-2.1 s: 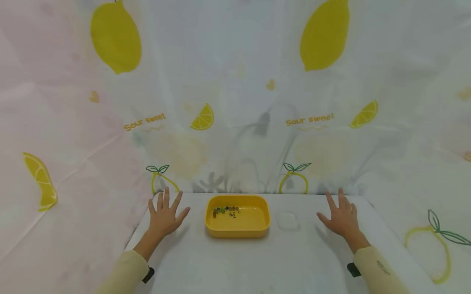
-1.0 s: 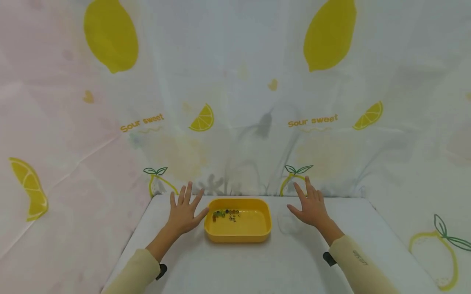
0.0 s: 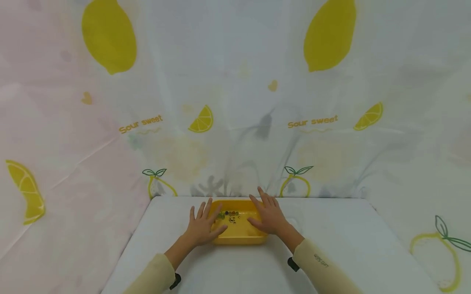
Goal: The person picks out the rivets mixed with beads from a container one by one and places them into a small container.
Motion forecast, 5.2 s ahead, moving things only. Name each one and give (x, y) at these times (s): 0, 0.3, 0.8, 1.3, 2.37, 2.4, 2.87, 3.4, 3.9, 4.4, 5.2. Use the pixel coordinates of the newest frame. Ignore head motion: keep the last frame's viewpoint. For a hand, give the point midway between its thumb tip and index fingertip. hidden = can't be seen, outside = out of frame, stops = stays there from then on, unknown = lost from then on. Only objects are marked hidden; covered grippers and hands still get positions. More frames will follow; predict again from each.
right hand: (246, 209) (237, 210) (231, 213) (232, 215) (230, 225) (230, 225) (230, 225) (230, 226) (231, 227) (230, 225) (228, 221)

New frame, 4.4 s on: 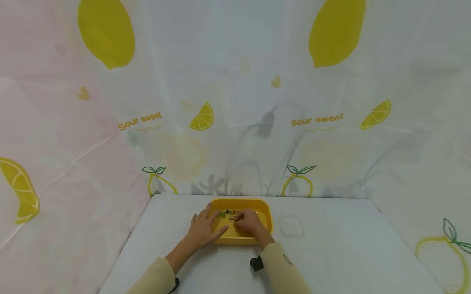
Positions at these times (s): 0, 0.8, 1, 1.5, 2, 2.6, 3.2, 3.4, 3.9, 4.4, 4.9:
small metal rivet: hidden hidden (233, 218) (235, 213) (238, 214) (239, 217) (240, 215) (238, 214) (236, 213) (239, 212) (242, 212)
right hand: (230, 224) (229, 221) (230, 220) (232, 217) (235, 216) (235, 219) (237, 216) (234, 215) (231, 215) (234, 214) (239, 213)

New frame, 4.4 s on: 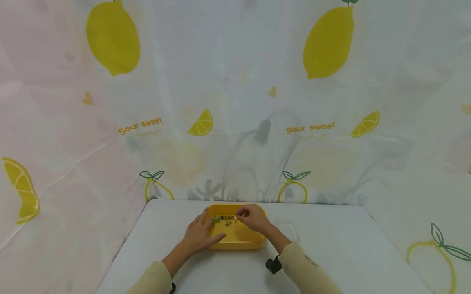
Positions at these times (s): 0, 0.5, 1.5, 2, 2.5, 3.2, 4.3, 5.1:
small metal rivet: (236, 216) (239, 216) (275, 208) (290, 210) (291, 216) (288, 220) stops
right hand: (232, 217) (236, 217) (272, 210) (286, 212) (289, 217) (285, 221) stops

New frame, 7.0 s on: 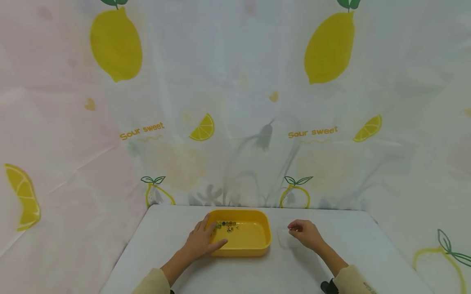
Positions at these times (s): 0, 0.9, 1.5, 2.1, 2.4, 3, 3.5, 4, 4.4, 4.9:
right hand: (285, 231) (286, 232) (285, 232) (286, 232) (286, 231) (285, 231) (285, 231) (286, 229) (297, 223) (310, 226)

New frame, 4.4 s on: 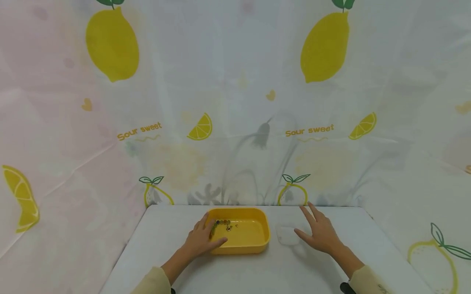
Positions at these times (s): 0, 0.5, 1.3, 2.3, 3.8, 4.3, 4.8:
right hand: (295, 220) (308, 222) (309, 216) (293, 208) (253, 211) (247, 213) (239, 214)

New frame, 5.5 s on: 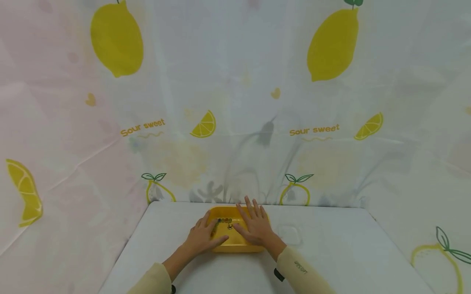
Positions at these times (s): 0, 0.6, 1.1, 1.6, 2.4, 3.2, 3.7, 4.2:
right hand: (232, 216) (223, 219) (227, 218) (228, 219) (227, 220) (226, 221) (226, 221) (229, 226)

